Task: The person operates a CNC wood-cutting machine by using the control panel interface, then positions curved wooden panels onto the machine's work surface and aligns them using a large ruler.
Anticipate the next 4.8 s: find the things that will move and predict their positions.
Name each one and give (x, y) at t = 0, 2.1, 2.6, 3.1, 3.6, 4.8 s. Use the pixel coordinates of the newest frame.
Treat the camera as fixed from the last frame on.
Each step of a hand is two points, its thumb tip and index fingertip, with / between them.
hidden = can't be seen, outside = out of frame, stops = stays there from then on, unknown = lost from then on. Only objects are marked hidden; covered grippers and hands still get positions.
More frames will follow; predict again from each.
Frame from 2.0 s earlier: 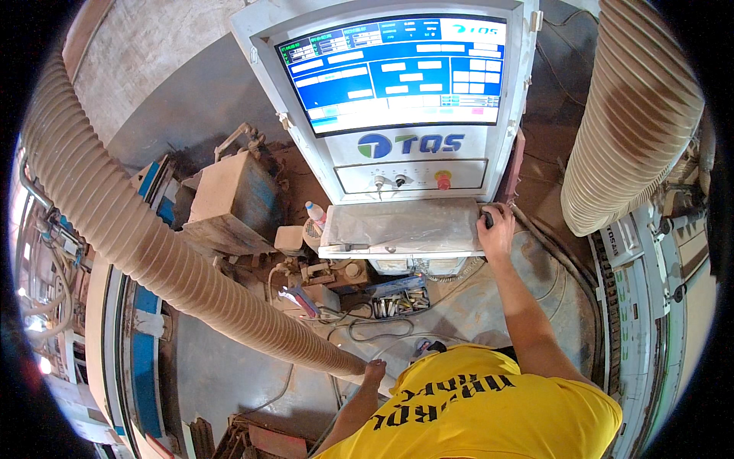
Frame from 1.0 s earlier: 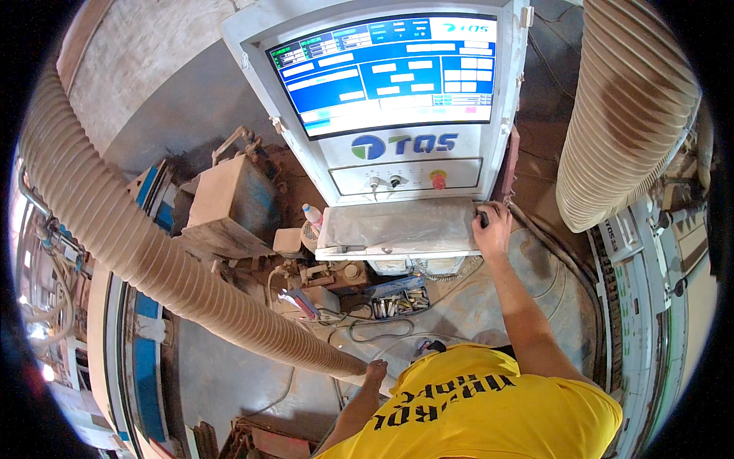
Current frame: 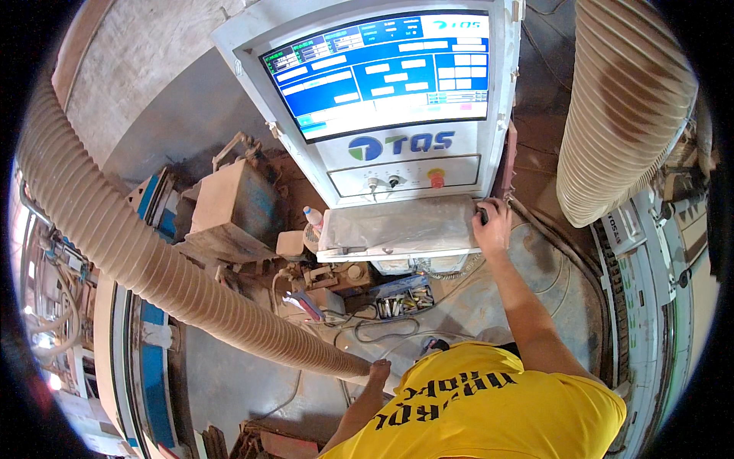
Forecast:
left hand: (391, 361)/(387, 359) (447, 323)/(447, 322) (508, 294)/(505, 293) (569, 273)/(566, 270) (622, 347)/(620, 344) unknown
right hand: (480, 215)/(482, 205) (524, 250)/(528, 236) (582, 295)/(580, 289) (616, 381)/(615, 378) (552, 431)/(546, 427) outside

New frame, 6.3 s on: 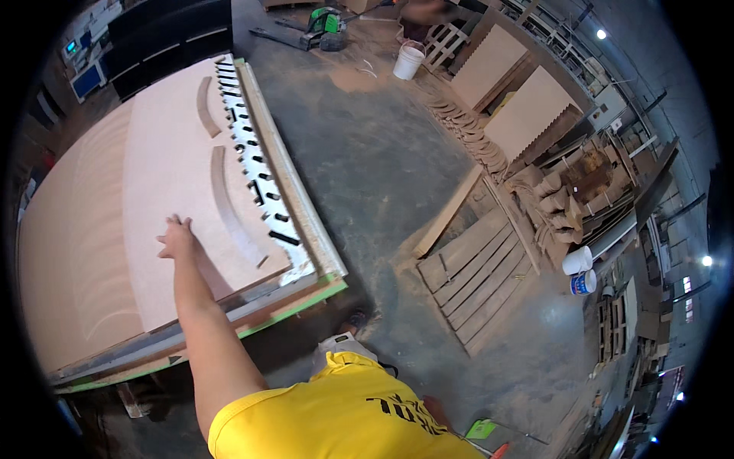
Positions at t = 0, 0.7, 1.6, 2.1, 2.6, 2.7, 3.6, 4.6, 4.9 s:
curved wooden strip: (228, 209) (228, 209) (228, 209) (223, 198) (225, 204) (226, 207) (223, 198) (226, 187) (227, 187)
left hand: (190, 221)/(173, 217) (195, 235)/(183, 240) (189, 237)/(182, 256) (220, 185)/(198, 206) (230, 194)/(209, 201) (232, 196)/(211, 203) (224, 185)/(209, 191) (277, 295)/(281, 312) (277, 284)/(268, 302)
right hand: (423, 397)/(421, 397) (457, 291)/(454, 291) (418, 175)/(418, 179) (308, 106)/(303, 105) (218, 106)/(200, 102) (216, 107)/(195, 105) (205, 106)/(193, 109) (225, 153)/(210, 160) (224, 152)/(213, 159)

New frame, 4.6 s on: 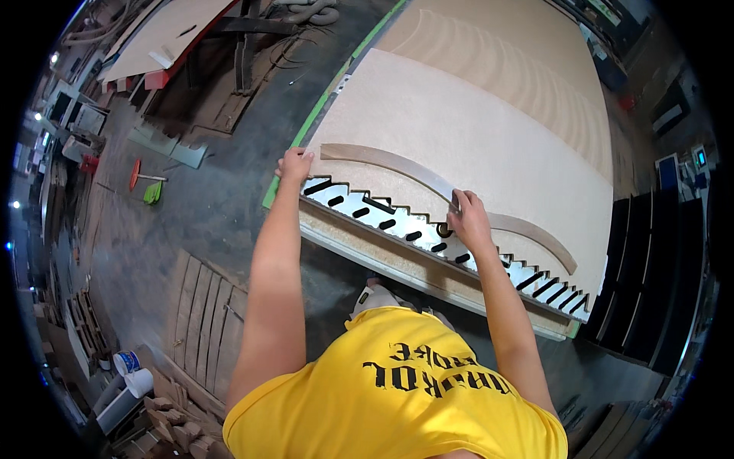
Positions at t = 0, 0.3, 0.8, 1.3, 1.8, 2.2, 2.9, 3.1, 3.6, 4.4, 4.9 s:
curved wooden strip: (396, 163) (392, 163) (391, 166) (396, 163) (409, 171) (412, 170) (401, 168) stops
left hand: (314, 157)/(305, 151) (318, 163)/(314, 146) (316, 160)/(312, 141) (458, 224)/(463, 199) (475, 226)/(477, 207) (475, 223)/(478, 204) (469, 245)/(480, 224) (473, 258)/(484, 237) (469, 253)/(479, 237) (473, 248)/(473, 240) (471, 251)/(473, 242)
right hand: (456, 212)/(459, 191) (456, 211)/(456, 194) (475, 212)/(483, 189) (530, 244)/(538, 227) (528, 239)/(538, 226) (533, 243)/(543, 230) (531, 242)/(548, 229) (531, 243)/(548, 233) stops

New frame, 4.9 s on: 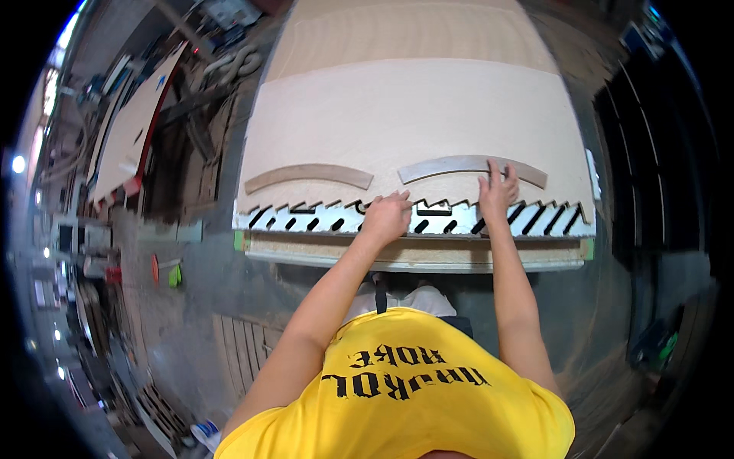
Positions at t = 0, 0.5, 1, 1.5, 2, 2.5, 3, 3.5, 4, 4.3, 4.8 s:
long wide metal ruler: hidden hidden (130, 164) (130, 164) (130, 164) (130, 164) (129, 168) (130, 171) (141, 208) (152, 231) (173, 241)
left hand: (409, 214)/(410, 205) (360, 271)/(359, 258) (304, 351)/(303, 344) (252, 341)/(245, 335) (274, 354)/(276, 353) (198, 285)/(200, 285) (152, 232)/(154, 230) (145, 204)/(150, 200) (146, 203)/(158, 201) (155, 228)/(164, 226) (184, 263)/(190, 257)
right hand: (482, 180)/(491, 161) (492, 178)/(504, 159) (361, 220)/(357, 200) (225, 233)/(213, 226) (166, 218)/(166, 216) (138, 183)/(138, 175) (150, 170)/(150, 159) (155, 189)/(152, 180) (169, 257)/(168, 250) (182, 291)/(183, 288) (188, 304)/(195, 303)

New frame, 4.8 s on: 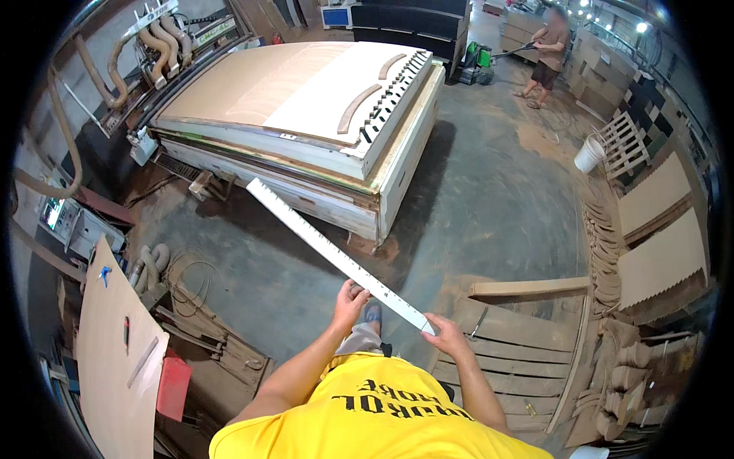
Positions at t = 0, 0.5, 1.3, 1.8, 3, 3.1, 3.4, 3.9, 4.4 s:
long wide metal ruler: (338, 257) (377, 161) (325, 127) (314, 123) stops
left hand: (368, 290)/(363, 281) (387, 187)/(384, 176) (370, 168)/(361, 169) (369, 174)/(359, 174) (357, 154)/(345, 161) (358, 154)/(346, 160) (359, 151)/(347, 157) (361, 150)/(347, 154) (360, 154)/(350, 159)
right hand: (425, 334)/(428, 315) (435, 225)/(435, 211) (385, 156)/(373, 154) (367, 147)/(357, 149) (379, 130)/(368, 128) (378, 130)/(368, 128) (372, 126)/(365, 126) stops

